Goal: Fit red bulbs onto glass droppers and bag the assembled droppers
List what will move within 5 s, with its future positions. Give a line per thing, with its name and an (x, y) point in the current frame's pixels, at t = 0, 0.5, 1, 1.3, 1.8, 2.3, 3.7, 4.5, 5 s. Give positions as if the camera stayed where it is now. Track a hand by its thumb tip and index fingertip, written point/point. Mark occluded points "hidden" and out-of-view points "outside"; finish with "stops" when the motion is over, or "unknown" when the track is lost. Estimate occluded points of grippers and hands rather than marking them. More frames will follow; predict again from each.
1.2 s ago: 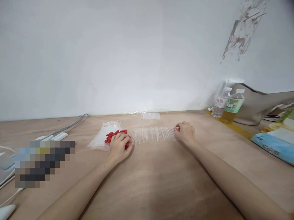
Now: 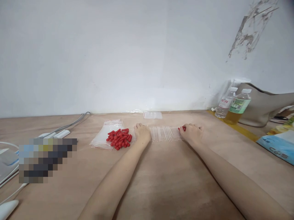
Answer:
red rubber bulb: hidden (187, 123) (160, 141) (158, 143) (160, 144) (161, 146) (163, 146) (161, 146) (176, 120)
clear glass dropper tube: hidden (147, 138) (147, 142) (148, 142) (151, 144) (151, 146) (153, 146) (152, 147) (170, 132)
left hand: (146, 130)/(145, 129) (142, 141)/(145, 138) (144, 143)/(147, 143) (145, 145)/(148, 143) (142, 147)/(152, 143) (143, 147)/(152, 144) (151, 148)/(155, 144) (151, 148)/(154, 146) (152, 140)/(154, 137)
right hand: (183, 127)/(184, 129) (182, 122)/(182, 123) (161, 143)/(158, 142) (158, 146)/(156, 145) (159, 146)/(157, 146) (160, 148)/(158, 149) (161, 149)/(160, 147) (159, 148)/(158, 148) (172, 122)/(171, 121)

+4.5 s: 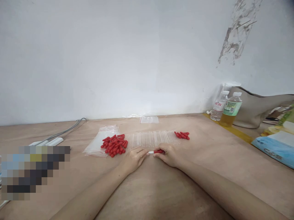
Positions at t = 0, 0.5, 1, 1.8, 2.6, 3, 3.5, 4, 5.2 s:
red rubber bulb: (158, 152) (171, 125) (161, 128) (154, 132) stops
clear glass dropper tube: (148, 153) (166, 137) (159, 139) (155, 141) stops
red rubber bulb: hidden hidden hidden hidden hidden (183, 131) (162, 142) (158, 147) (159, 153)
clear glass dropper tube: hidden hidden hidden hidden hidden (146, 141) (147, 148) (147, 148) (150, 154)
left hand: (147, 155)/(151, 152) (148, 146)/(150, 142) (157, 141)/(158, 139) (148, 136)/(147, 137) (152, 136)/(146, 135) (149, 133)/(145, 136) (144, 151)/(149, 147) (144, 152)/(150, 148) (144, 155)/(153, 151)
right hand: (155, 154)/(155, 154) (168, 127)/(167, 125) (159, 131)/(159, 129) (176, 134)/(175, 134) (180, 133)/(179, 135) (181, 131)/(181, 132) (161, 144)/(157, 138) (158, 149)/(154, 148) (158, 155)/(155, 155)

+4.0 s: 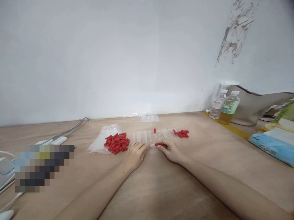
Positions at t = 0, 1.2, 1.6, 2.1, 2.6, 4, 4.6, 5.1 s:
red rubber bulb: (158, 144) (160, 150) (159, 151) (160, 147) (163, 124) (156, 129) stops
clear glass dropper tube: (148, 145) (151, 150) (151, 151) (151, 150) (162, 136) (158, 137) stops
red rubber bulb: hidden hidden hidden hidden hidden hidden (178, 131) (166, 132)
clear glass dropper tube: hidden hidden hidden hidden hidden hidden (147, 139) (151, 146)
left hand: (145, 149)/(151, 145) (145, 152)/(154, 148) (147, 153)/(155, 150) (150, 152)/(156, 145) (146, 147)/(145, 138) (149, 136)/(146, 135) (146, 133)/(145, 134) (150, 148)/(151, 147)
right hand: (159, 146)/(155, 145) (158, 152)/(156, 152) (158, 153)/(155, 153) (157, 150)/(155, 148) (162, 127)/(161, 128) (179, 132)/(181, 134) (175, 131)/(176, 133) (167, 135)/(167, 131)

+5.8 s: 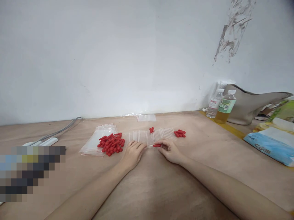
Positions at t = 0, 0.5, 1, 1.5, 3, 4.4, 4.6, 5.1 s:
red rubber bulb: (157, 145) (157, 147) (158, 149) (157, 150) (153, 126) (154, 129) stops
clear glass dropper tube: (147, 146) (148, 148) (148, 149) (147, 150) (153, 136) stops
red rubber bulb: hidden hidden hidden hidden hidden (179, 132) (179, 130) (156, 147)
clear glass dropper tube: hidden hidden hidden hidden hidden hidden (144, 136) (145, 149)
left hand: (144, 148)/(147, 146) (143, 150)/(150, 147) (142, 151)/(151, 149) (146, 151)/(151, 150) (142, 147)/(141, 140) (147, 131)/(143, 133) (143, 134)/(141, 135) (145, 150)/(147, 149)
right hand: (159, 148)/(154, 144) (156, 149)/(153, 149) (156, 151)/(155, 152) (154, 153)/(153, 153) (150, 130)/(153, 130) (176, 133)/(178, 136) (176, 130)/(178, 132) (157, 149)/(152, 146)

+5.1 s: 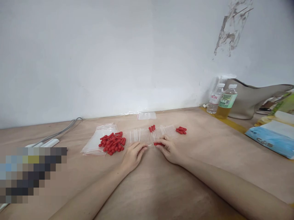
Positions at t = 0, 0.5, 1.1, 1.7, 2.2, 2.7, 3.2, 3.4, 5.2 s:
red rubber bulb: (158, 144) (157, 146) (157, 150) (157, 149) (160, 147) (159, 147) (165, 122) (158, 122) (158, 127)
clear glass dropper tube: (146, 147) (147, 148) (149, 151) (148, 149) (150, 149) (149, 149) (161, 134) (157, 133) (160, 135)
right hand: (158, 146)/(153, 144) (157, 149)/(152, 147) (158, 151)/(153, 152) (155, 150)/(151, 149) (158, 150)/(156, 150) (156, 150)/(154, 149) (161, 123)/(162, 124) (155, 124)/(157, 126) (181, 132)/(183, 134)

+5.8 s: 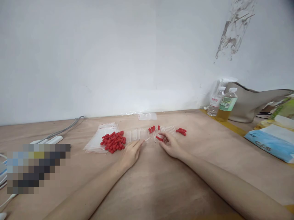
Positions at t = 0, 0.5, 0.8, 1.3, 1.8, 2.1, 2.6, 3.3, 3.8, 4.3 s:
red rubber bulb: (159, 139) (157, 142) (158, 143) (159, 145) (158, 146) (158, 147) (157, 149) (158, 146) (165, 127) (157, 122)
clear glass dropper tube: (145, 142) (147, 143) (148, 143) (149, 146) (149, 147) (148, 148) (148, 149) (149, 147) (158, 136) (158, 134)
left hand: (140, 145)/(145, 140) (142, 146)/(146, 143) (142, 147)/(148, 143) (140, 149)/(148, 145) (143, 149)/(149, 146) (146, 148)/(149, 147) (148, 149)/(151, 148) (147, 148)/(150, 145) (147, 148)/(145, 135) (145, 148)/(145, 140)
right hand: (160, 140)/(158, 136) (158, 145)/(155, 143) (156, 146)/(154, 144) (157, 147)/(155, 147) (156, 149)/(155, 149) (156, 150)/(155, 149) (156, 151)/(154, 150) (157, 149)/(155, 146) (162, 129)/(161, 126) (155, 124)/(156, 123)

